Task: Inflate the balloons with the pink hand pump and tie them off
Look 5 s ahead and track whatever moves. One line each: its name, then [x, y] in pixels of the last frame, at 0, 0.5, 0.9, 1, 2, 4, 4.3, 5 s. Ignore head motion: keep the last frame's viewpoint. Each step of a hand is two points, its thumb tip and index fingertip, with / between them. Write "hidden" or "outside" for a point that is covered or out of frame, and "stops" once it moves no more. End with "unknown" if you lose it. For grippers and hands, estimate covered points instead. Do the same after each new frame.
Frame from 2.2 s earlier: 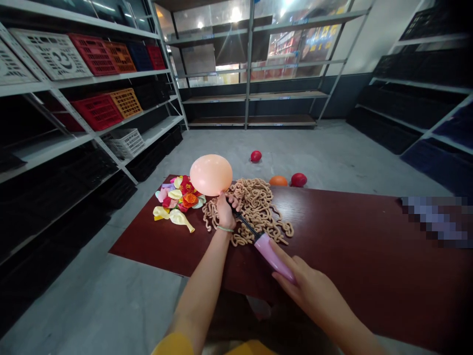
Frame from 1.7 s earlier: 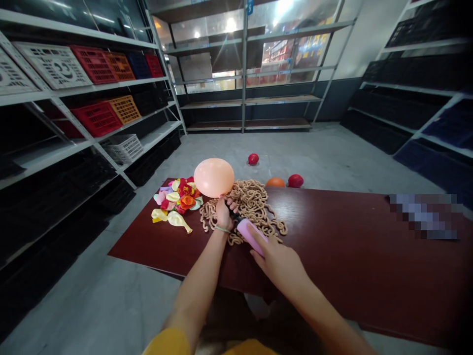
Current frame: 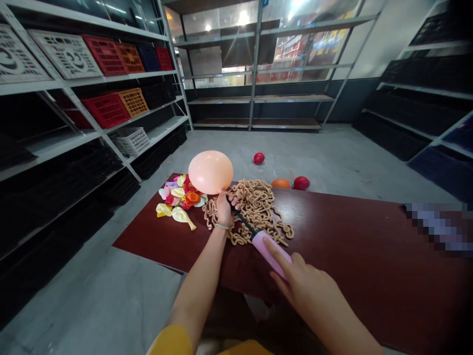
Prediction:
pink hand pump: [268, 248] [256, 240] [244, 226] [244, 228] [261, 245] [262, 248] [249, 231] [247, 231]
right hand: [278, 270]/[265, 242] [262, 257]/[254, 232] [249, 242]/[245, 219] [250, 243]/[245, 219] [270, 266]/[261, 239] [271, 269]/[261, 241] [252, 248]/[248, 223] [252, 247]/[248, 220]

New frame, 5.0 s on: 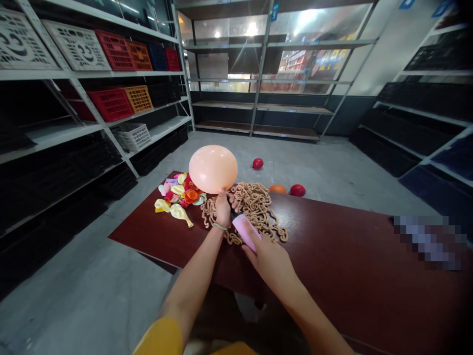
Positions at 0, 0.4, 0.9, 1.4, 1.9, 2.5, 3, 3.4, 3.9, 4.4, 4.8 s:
peach balloon: [214, 169] [203, 165] [218, 164] [187, 146] [224, 152] [280, 179] [284, 183] [299, 187] [313, 186] [278, 165] [239, 176]
pink hand pump: [245, 230] [253, 245] [254, 232] [280, 219] [250, 214] [255, 221] stops
left hand: [226, 187]/[230, 195] [221, 185]/[224, 193] [233, 187]/[235, 194] [210, 175]/[214, 185] [217, 185]/[218, 195] [263, 209]/[258, 221] [265, 210]/[258, 222] [252, 200]/[252, 216] [264, 204]/[256, 205] [243, 195]/[242, 197] [218, 192]/[218, 194]
right hand: [248, 246]/[246, 220] [261, 265]/[254, 239] [259, 252]/[257, 225] [287, 235]/[290, 215] [269, 222]/[260, 205] [262, 211]/[249, 194] [262, 207]/[255, 200] [267, 207]/[254, 199] [276, 206]/[259, 196] [265, 206]/[246, 195] [246, 228]/[244, 228]

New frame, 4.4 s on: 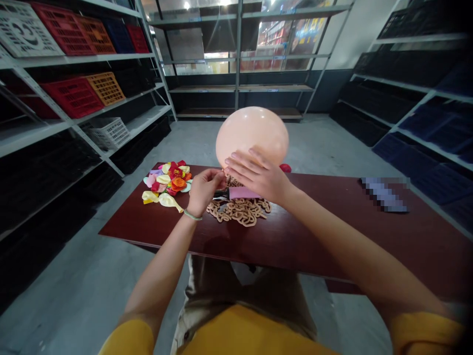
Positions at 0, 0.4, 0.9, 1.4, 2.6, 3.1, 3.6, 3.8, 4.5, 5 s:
peach balloon: [252, 139] [219, 156] [212, 159] [217, 159] [221, 149] [255, 154] [270, 188] [268, 196] [268, 203] [280, 163]
short piece of beige rope: hidden hidden hidden [245, 183] [261, 162] [205, 128] [227, 162] [235, 158] [247, 147] [240, 139]
left hand: [224, 172]/[224, 175] [200, 173]/[201, 176] [196, 173]/[197, 177] [200, 169]/[201, 173] [207, 162]/[207, 166] [231, 164]/[231, 167] [234, 164]/[235, 165] [238, 163]/[240, 166] [239, 156]/[242, 161] [238, 139]/[237, 143]
right hand: [244, 179]/[224, 171] [233, 205]/[232, 206] [235, 202]/[233, 202] [250, 186]/[243, 187] [263, 144]/[253, 147] [217, 102]/[217, 105] [236, 148]/[236, 154] [244, 147]/[240, 152] [263, 138]/[256, 144] [256, 135]/[251, 141]

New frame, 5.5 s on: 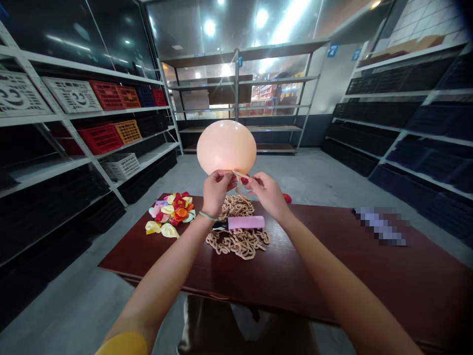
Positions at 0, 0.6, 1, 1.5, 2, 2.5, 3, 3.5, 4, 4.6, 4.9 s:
peach balloon: [227, 148] [262, 166] [274, 216] [259, 207] [255, 205] [256, 207] [265, 232] [256, 217] [255, 217] [256, 219] [260, 212]
short piece of beige rope: [239, 176] [247, 184] [251, 187] [257, 192] [249, 202] [249, 204] [244, 215] [237, 203] stops
left hand: [232, 172]/[232, 174] [240, 180]/[238, 184] [247, 192]/[245, 196] [249, 201]/[255, 193] [252, 216]/[248, 222] [248, 209]/[245, 219] [251, 215]/[247, 229] [235, 198]/[237, 212] [237, 204]/[238, 216] [236, 210]/[232, 215] [241, 211]/[235, 214]

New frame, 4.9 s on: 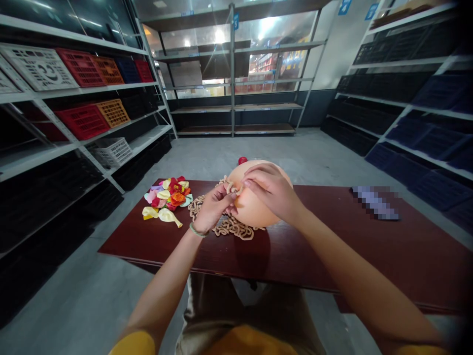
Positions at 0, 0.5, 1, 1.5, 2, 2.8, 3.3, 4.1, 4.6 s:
peach balloon: [259, 194] [257, 173] [260, 165] [266, 170] [256, 178] [257, 182] [250, 187] [263, 222] [266, 225]
short piece of beige rope: [234, 189] [237, 183] [240, 183] [239, 184] [236, 194] [233, 198] [231, 197] [237, 201] [235, 199]
left hand: [239, 194]/[232, 197] [241, 184]/[236, 187] [246, 188]/[242, 190] [245, 187]/[238, 191] [240, 195]/[234, 198] [238, 202]/[232, 205] [234, 201]/[229, 202] [236, 201]/[235, 201] [236, 200]/[234, 200]
right hand: [248, 181]/[243, 185] [254, 188]/[251, 194] [251, 184]/[245, 184] [252, 190]/[248, 193] [253, 194]/[247, 193] [246, 198]/[244, 200] [244, 193]/[238, 194] stops

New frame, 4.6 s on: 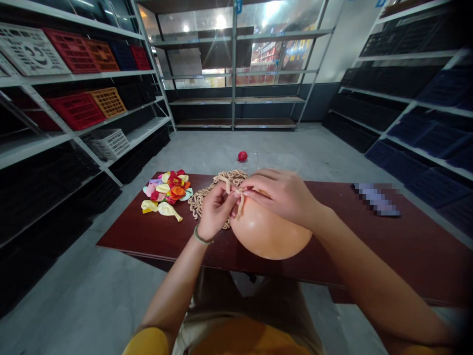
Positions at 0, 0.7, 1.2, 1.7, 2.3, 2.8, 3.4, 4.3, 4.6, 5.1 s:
peach balloon: [271, 220] [268, 213] [252, 188] [247, 173] [249, 168] [247, 142] [259, 146] [259, 104] stops
short piece of beige rope: [239, 193] [241, 195] [243, 192] [244, 192] [247, 187] [234, 196] [249, 201] hidden hidden hidden
left hand: [239, 194]/[237, 194] [240, 193]/[235, 196] [240, 195]/[237, 199] [242, 193]/[241, 196] [242, 191]/[241, 195] [246, 191]/[245, 194] [259, 201]/[267, 194] [235, 155]/[233, 151] [227, 163]/[229, 162] [190, 192]/[193, 190]
right hand: [247, 190]/[243, 190] [260, 187]/[257, 191] [264, 181]/[258, 181] [258, 182]/[253, 182] [267, 181]/[262, 177] [284, 187]/[317, 149] [274, 168]/[308, 148] [273, 154]/[274, 147] [261, 168]/[257, 167] [214, 193]/[209, 192]

